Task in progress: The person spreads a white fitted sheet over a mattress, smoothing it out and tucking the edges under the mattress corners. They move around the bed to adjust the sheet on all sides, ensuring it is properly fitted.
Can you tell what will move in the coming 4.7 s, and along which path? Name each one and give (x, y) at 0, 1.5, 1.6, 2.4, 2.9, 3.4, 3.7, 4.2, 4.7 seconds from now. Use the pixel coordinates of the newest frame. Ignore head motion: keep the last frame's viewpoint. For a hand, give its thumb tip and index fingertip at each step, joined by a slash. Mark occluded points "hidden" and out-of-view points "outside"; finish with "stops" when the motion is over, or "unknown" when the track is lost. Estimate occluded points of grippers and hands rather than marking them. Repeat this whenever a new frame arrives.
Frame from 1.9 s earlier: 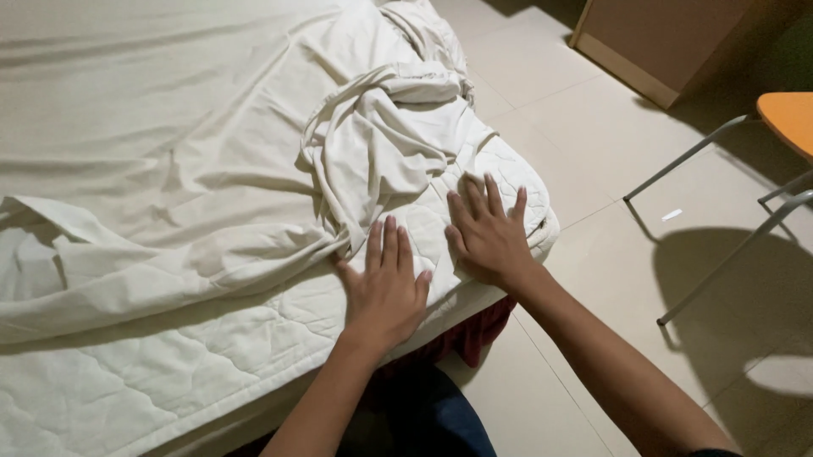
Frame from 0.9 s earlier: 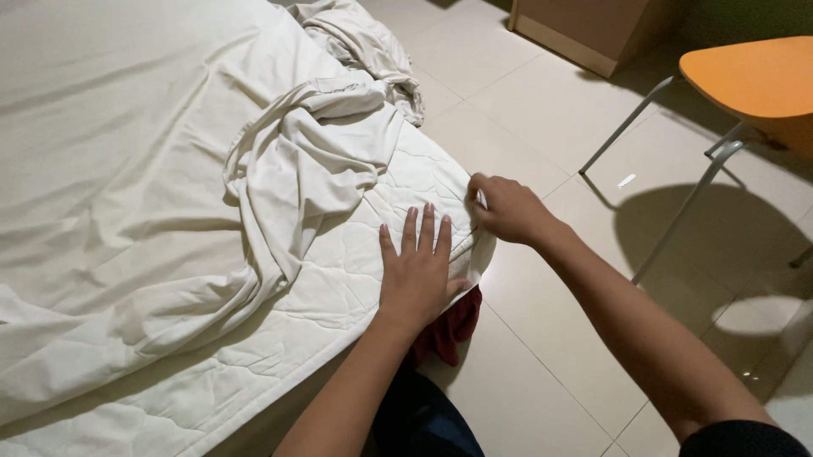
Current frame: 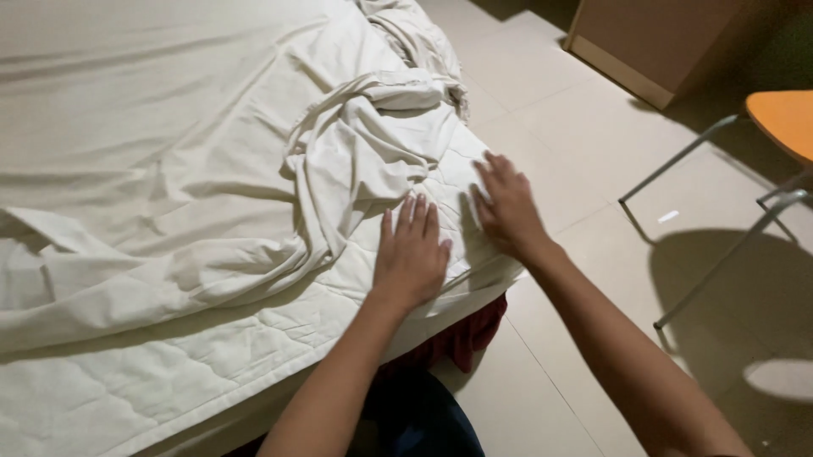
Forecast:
white fitted sheet: (216, 159) (216, 159) (216, 159) (216, 159) (216, 159) (216, 159) (216, 159) (216, 159) (180, 161)
left hand: (447, 240)/(429, 203) (371, 267)/(345, 234) (362, 276)/(336, 242) (353, 284)/(339, 255) (414, 263)/(390, 225) (454, 266)/(436, 222) (454, 265)/(436, 224) (417, 254)/(406, 223) (303, 224)/(266, 204)
right hand: (476, 193)/(479, 163) (398, 249)/(388, 209) (369, 259)/(369, 217) (381, 256)/(376, 218) (412, 253)/(413, 213) (450, 238)/(465, 202) (451, 238)/(468, 202) (451, 233)/(471, 194) (372, 187)/(381, 148)

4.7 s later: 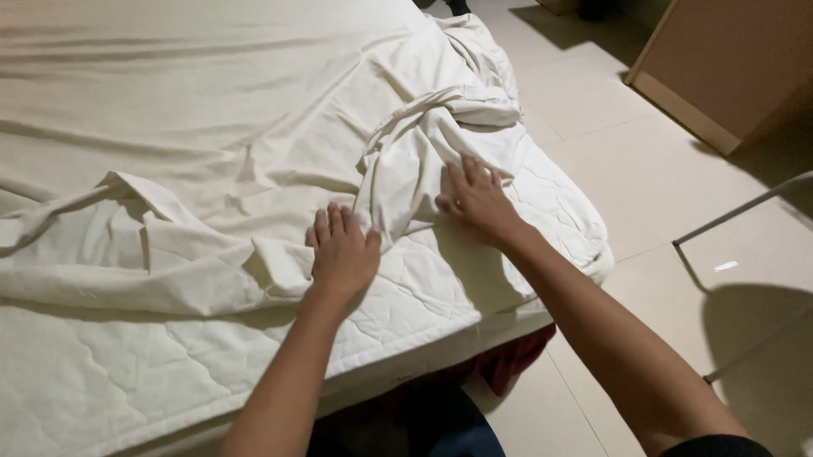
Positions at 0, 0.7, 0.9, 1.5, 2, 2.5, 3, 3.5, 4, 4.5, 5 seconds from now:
white fitted sheet: (260, 152) (266, 165) (271, 166) (265, 151) (283, 164) (304, 165) (312, 161) (305, 159) (238, 176) (242, 185) (285, 178)
left hand: (374, 225)/(342, 202) (416, 248)/(405, 226) (399, 229)/(382, 211) (452, 279)/(447, 270) (521, 364)/(506, 339) (553, 388)/(527, 367) (519, 258)/(521, 254) (510, 278)/(483, 227) (423, 270)/(388, 231) (388, 312)/(332, 273) (412, 252)/(385, 217)
right hand: (440, 199)/(452, 163) (415, 188)/(403, 169) (470, 218)/(457, 210) (488, 231)/(509, 232) (508, 184)/(515, 155) (600, 183)/(607, 184) (648, 256)/(668, 244) (538, 242)/(550, 207) (512, 255)/(521, 214) (433, 285)/(437, 238) (421, 243)/(430, 201)

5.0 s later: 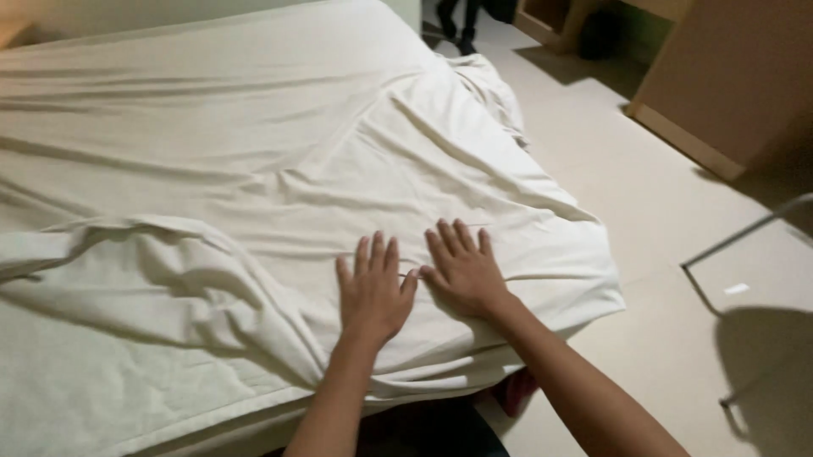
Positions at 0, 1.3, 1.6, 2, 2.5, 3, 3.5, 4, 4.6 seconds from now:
white fitted sheet: (299, 203) (308, 199) (305, 202) (296, 201) (332, 200) (347, 178) (329, 192) (321, 184) (339, 179)
left hand: (415, 271)/(391, 238) (414, 259)/(400, 229) (400, 263)/(386, 234) (376, 291)/(353, 255) (446, 280)/(427, 242) (466, 270)/(452, 237) (443, 254)/(424, 223) (465, 260)/(447, 226) (538, 266)/(519, 227)
right hand: (424, 262)/(433, 224) (437, 247)/(445, 215) (434, 254)/(443, 222) (435, 278)/(443, 241) (506, 255)/(524, 223) (499, 261)/(503, 227) (468, 258)/(473, 224) (492, 255)/(507, 223) (566, 257)/(569, 250)

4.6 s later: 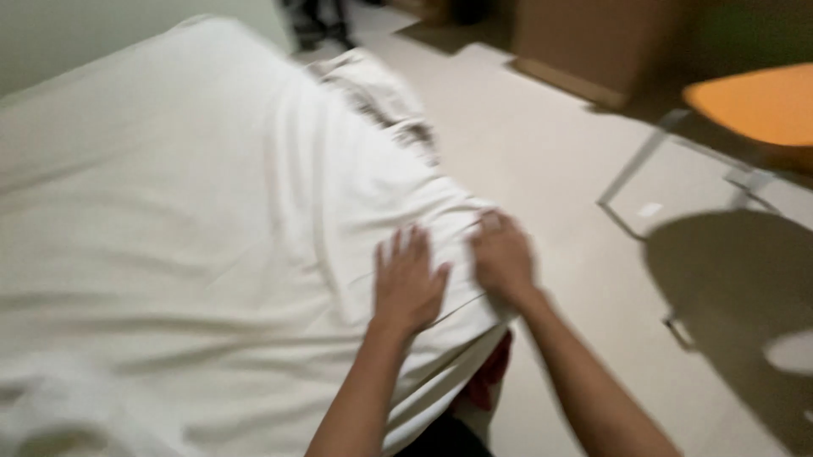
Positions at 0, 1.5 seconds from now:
white fitted sheet: (216, 241) (89, 300)
left hand: (446, 264)/(421, 229) (265, 358)/(228, 328)
right hand: (475, 242)/(478, 232) (325, 314)/(323, 271)

